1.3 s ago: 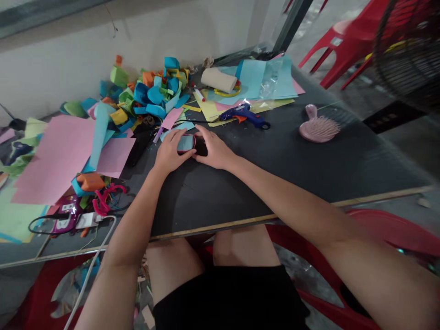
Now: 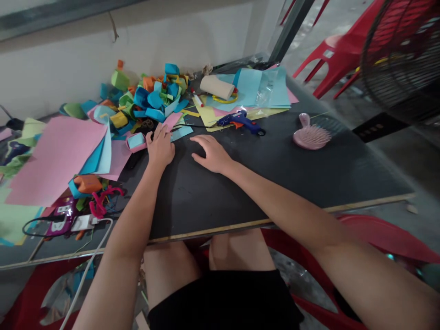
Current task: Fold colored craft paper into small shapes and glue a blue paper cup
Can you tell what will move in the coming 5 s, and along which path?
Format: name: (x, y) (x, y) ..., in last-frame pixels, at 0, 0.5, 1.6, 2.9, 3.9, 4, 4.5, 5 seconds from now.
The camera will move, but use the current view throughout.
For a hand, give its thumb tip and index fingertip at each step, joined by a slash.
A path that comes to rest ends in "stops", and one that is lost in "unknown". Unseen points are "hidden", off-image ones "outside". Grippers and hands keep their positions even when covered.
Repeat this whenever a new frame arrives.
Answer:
pink paper strip: (171, 121) (180, 138) (194, 142) (186, 143) (195, 134) stops
left hand: (171, 143)/(176, 134) (181, 139)/(177, 133) (191, 144)/(191, 146) (190, 139)/(188, 139) (153, 143)/(155, 139) (149, 142)/(149, 136) (150, 146)/(127, 137) (151, 146)/(127, 140)
right hand: (194, 154)/(188, 140) (192, 146)/(192, 136) (194, 146)/(195, 147) (187, 153)/(185, 155) (193, 146)/(191, 148) stops

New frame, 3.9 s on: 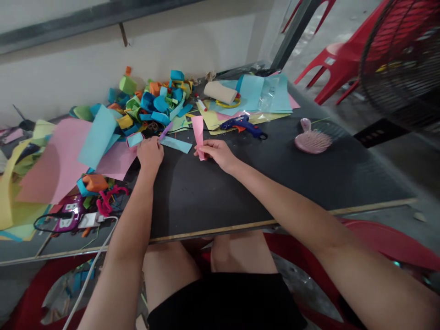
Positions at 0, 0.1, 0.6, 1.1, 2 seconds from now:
left hand: (158, 144)/(160, 140) (155, 143)/(154, 138) (155, 147)/(133, 139) (156, 147)/(133, 141) (156, 139)/(145, 131)

